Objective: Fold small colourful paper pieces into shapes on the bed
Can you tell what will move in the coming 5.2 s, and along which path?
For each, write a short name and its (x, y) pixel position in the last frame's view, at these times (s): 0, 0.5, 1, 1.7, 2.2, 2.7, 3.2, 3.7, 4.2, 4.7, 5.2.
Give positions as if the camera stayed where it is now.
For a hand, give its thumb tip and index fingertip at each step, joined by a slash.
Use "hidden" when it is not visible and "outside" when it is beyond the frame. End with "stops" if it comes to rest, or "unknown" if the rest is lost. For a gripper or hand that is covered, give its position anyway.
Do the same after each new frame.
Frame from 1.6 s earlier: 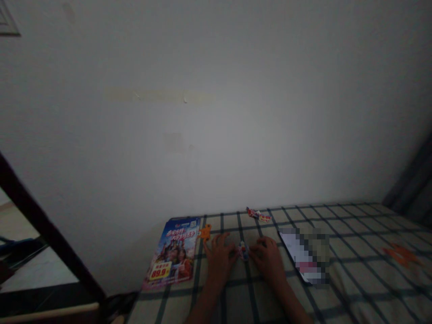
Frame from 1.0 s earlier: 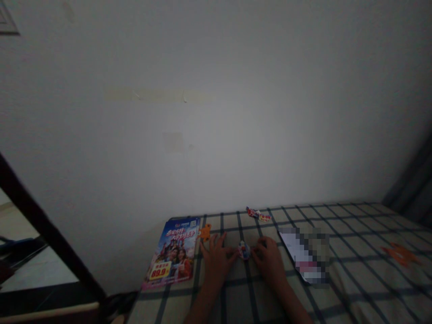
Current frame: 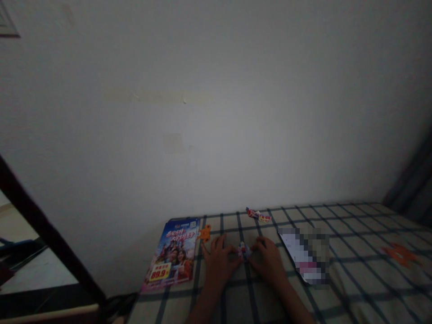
right hand: (252, 257)/(253, 250) (250, 256)/(249, 253) (250, 257)/(248, 253) (250, 255)/(248, 256) (252, 250)/(248, 247) (253, 249)/(250, 240) (253, 251)/(249, 249) (250, 252)/(245, 240) (251, 251)/(246, 241) (252, 252)/(246, 244) (253, 251)/(249, 244)

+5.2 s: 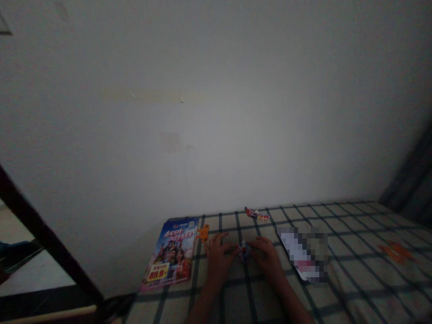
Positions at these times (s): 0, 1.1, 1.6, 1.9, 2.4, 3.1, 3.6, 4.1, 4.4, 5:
left hand: (237, 250)/(237, 247) (239, 249)/(239, 248) (234, 245)/(234, 244) (231, 243)/(231, 243) (230, 247)/(229, 247) (234, 249)/(233, 244) (235, 251)/(232, 244) (235, 249)/(231, 244) (234, 249)/(232, 241) (238, 248)/(236, 249)
right hand: (252, 250)/(247, 243) (251, 249)/(250, 247) (254, 246)/(253, 244) (258, 244)/(257, 242) (260, 244)/(260, 242) (254, 252)/(252, 246) (252, 247)/(254, 244) (251, 246)/(255, 243) (251, 246)/(254, 243) (252, 248)/(250, 246)

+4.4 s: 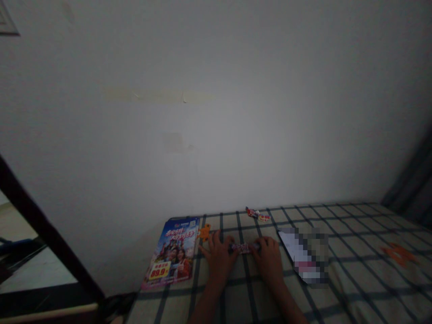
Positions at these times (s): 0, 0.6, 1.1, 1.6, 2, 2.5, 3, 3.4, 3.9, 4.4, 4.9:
left hand: (235, 248)/(232, 241) (239, 248)/(237, 249) (244, 254)/(241, 248) (246, 259)/(243, 249) (247, 255)/(244, 248) (246, 257)/(244, 245) stops
right hand: (252, 246)/(255, 243) (252, 248)/(251, 246) (252, 249)/(249, 242) (252, 249)/(250, 242) (251, 244)/(249, 242) (251, 244)/(249, 242) (250, 253)/(249, 242) (250, 247)/(249, 242) (250, 250)/(249, 242) (250, 258)/(248, 243) (251, 264)/(248, 243)

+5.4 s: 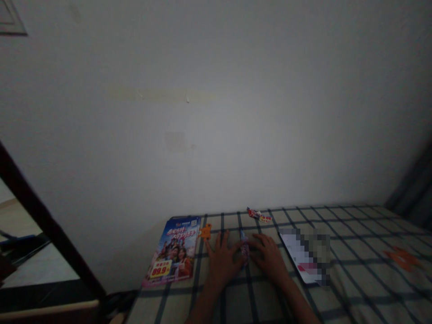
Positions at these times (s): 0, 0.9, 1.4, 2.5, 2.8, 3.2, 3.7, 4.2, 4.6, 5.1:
left hand: (247, 257)/(243, 241) (248, 263)/(243, 241) (247, 266)/(243, 242) (247, 268)/(242, 242) (245, 267)/(242, 242) (244, 265)/(241, 241) (241, 251)/(240, 245) stops
right hand: (251, 255)/(247, 242) (252, 254)/(246, 242) (252, 255)/(247, 243) (253, 247)/(249, 242) (253, 246)/(249, 240) (254, 248)/(248, 242) (255, 249)/(252, 249) (255, 246)/(254, 247) (256, 244)/(255, 243) (257, 244)/(256, 239)

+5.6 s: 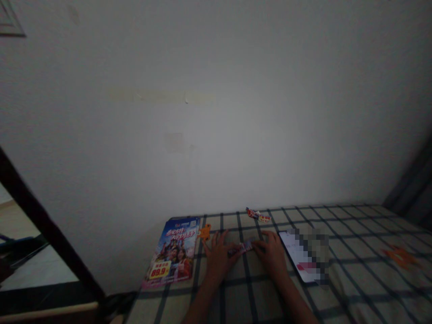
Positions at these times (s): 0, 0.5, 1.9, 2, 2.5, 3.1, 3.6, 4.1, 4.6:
right hand: (256, 245)/(253, 243) (256, 245)/(254, 238) (254, 245)/(251, 238) (254, 245)/(251, 238) (253, 249)/(251, 238) (253, 250)/(249, 243) (252, 255)/(248, 243) (252, 251)/(248, 247) (249, 255)/(248, 250)

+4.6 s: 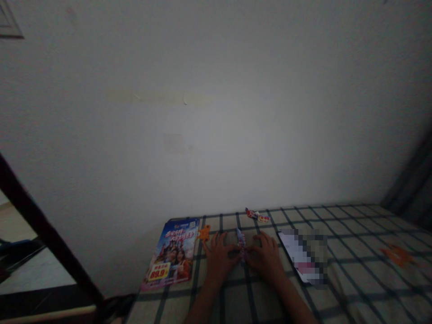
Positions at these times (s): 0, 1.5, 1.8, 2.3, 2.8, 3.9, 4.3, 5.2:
right hand: (248, 256)/(247, 251) (253, 252)/(248, 249) (255, 251)/(252, 249) (256, 249)/(254, 247) (258, 247)/(256, 244) (257, 246)/(255, 245) (257, 247)/(255, 246) (262, 221)/(259, 214)

